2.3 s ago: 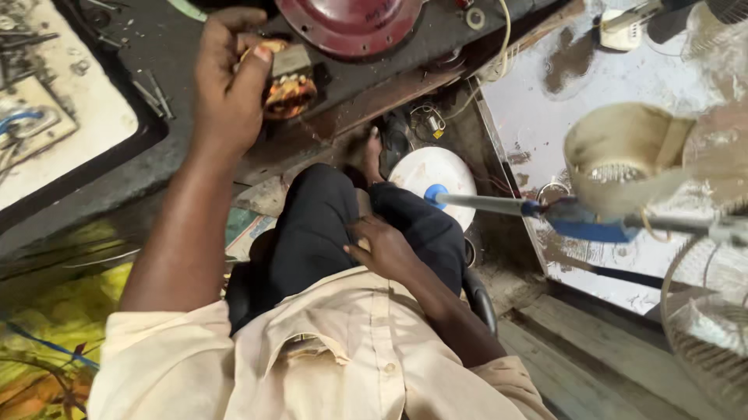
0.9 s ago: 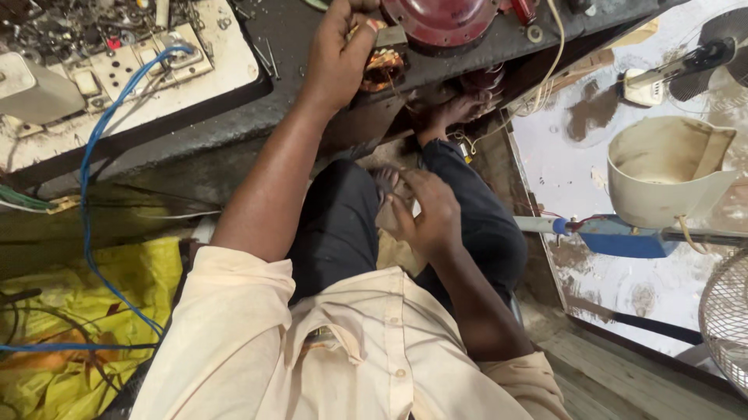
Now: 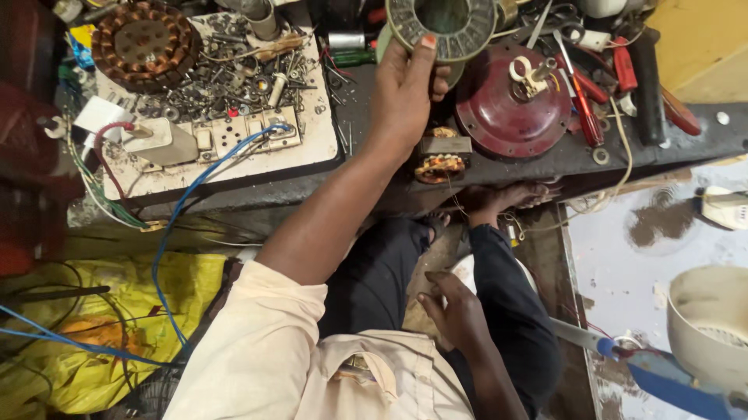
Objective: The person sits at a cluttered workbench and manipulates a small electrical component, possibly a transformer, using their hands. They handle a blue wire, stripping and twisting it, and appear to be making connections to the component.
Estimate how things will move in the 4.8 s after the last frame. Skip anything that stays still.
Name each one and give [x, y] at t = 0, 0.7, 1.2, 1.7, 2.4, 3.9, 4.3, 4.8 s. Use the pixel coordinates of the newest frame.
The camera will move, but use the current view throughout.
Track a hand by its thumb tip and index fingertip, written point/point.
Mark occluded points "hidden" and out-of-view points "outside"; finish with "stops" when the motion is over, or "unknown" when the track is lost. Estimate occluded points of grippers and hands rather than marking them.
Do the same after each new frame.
grey-green wire spool: [442, 21] hidden hidden hidden hidden hidden hidden outside
right hand: [421, 297]/[429, 275] [427, 298]/[431, 276] [425, 294]/[432, 274] [423, 327]/[430, 306] [463, 265]/[488, 242] [482, 214]/[487, 212] [478, 220]/[483, 218] [485, 198]/[488, 197]

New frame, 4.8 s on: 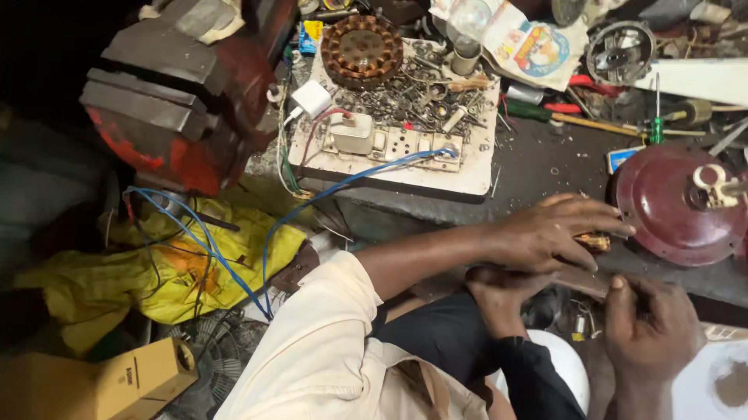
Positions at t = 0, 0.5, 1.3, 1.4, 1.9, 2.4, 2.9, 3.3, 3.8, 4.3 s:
small copper-wound motor stator: [590, 233] [598, 236] [623, 242] [618, 242] [619, 241] [619, 239] [612, 246] stops
left hand: [574, 276]/[592, 276] [586, 286]/[597, 283] [593, 272]/[604, 267] [592, 271]/[603, 266] [590, 273]/[600, 268] [587, 273]/[600, 266] [580, 280]/[595, 278] [581, 281]/[587, 279] [578, 278]/[591, 277] [576, 277]/[586, 277]
right hand: [623, 284]/[627, 285] [616, 289]/[618, 286] [587, 299]/[630, 306] [591, 297]/[629, 304] [608, 282]/[620, 280] [595, 286]/[603, 281] [596, 301]/[579, 285] [583, 293]/[607, 299] [580, 294]/[581, 293] [570, 299]/[579, 299]

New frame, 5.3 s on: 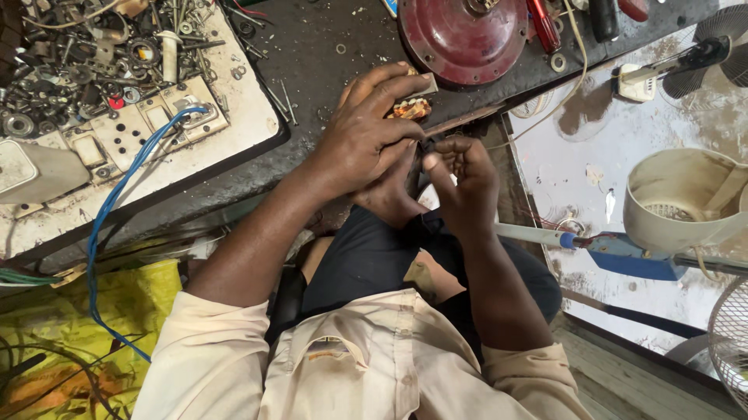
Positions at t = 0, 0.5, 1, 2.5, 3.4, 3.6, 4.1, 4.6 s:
right hand: [429, 159]/[439, 150] [425, 159]/[428, 154] [436, 152]/[433, 149] [438, 150]/[445, 139] [442, 154]/[451, 139] [425, 154]/[438, 145] [443, 153]/[431, 153] [427, 153]/[433, 150]

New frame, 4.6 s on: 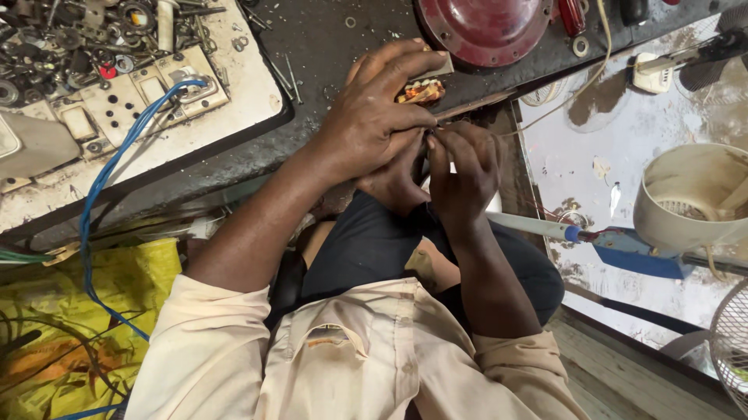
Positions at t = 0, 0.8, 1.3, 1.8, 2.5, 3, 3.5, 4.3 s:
small copper-wound motor stator: [423, 78] [422, 80] [439, 79] [444, 75] [422, 59] [426, 63] [425, 58] [434, 58]
left hand: [424, 131]/[430, 126] [418, 136]/[429, 124] [427, 133]/[444, 122] [433, 125]/[447, 115] [422, 105]/[430, 93] [425, 115]/[433, 107] [428, 118]/[435, 104] [431, 114]/[440, 105]
right hand: [435, 137]/[442, 134] [436, 141]/[445, 132] [448, 144]/[437, 135] [399, 176]/[420, 164] [390, 236]/[404, 212] [390, 232]/[398, 204] [448, 117]/[465, 114] [458, 114]/[451, 115]

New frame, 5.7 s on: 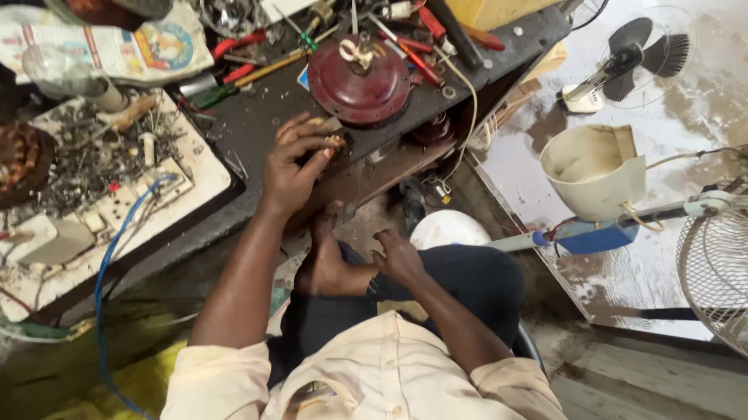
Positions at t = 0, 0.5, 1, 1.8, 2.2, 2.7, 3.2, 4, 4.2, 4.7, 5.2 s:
left hand: [328, 152]/[330, 143] [329, 152]/[332, 141] [332, 152]/[335, 141] [331, 160]/[334, 150] [329, 161]/[330, 151] [323, 160]/[324, 151] [323, 162]/[325, 151] [326, 164]/[327, 155] [327, 164]/[328, 155] [316, 164]/[317, 155] [318, 164]/[318, 154]

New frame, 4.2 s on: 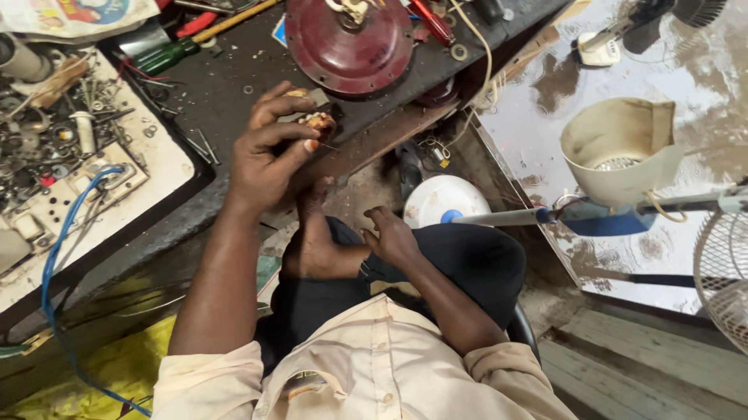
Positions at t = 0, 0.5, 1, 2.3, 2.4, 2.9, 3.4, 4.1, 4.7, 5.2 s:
right hand: [364, 232]/[365, 214] [363, 232]/[364, 215] [365, 233]/[366, 215] [329, 228]/[340, 206] [316, 227]/[332, 203] [310, 228]/[330, 200] [307, 232]/[328, 202] [302, 230]/[318, 196] [305, 232]/[324, 192] [305, 232]/[317, 197]

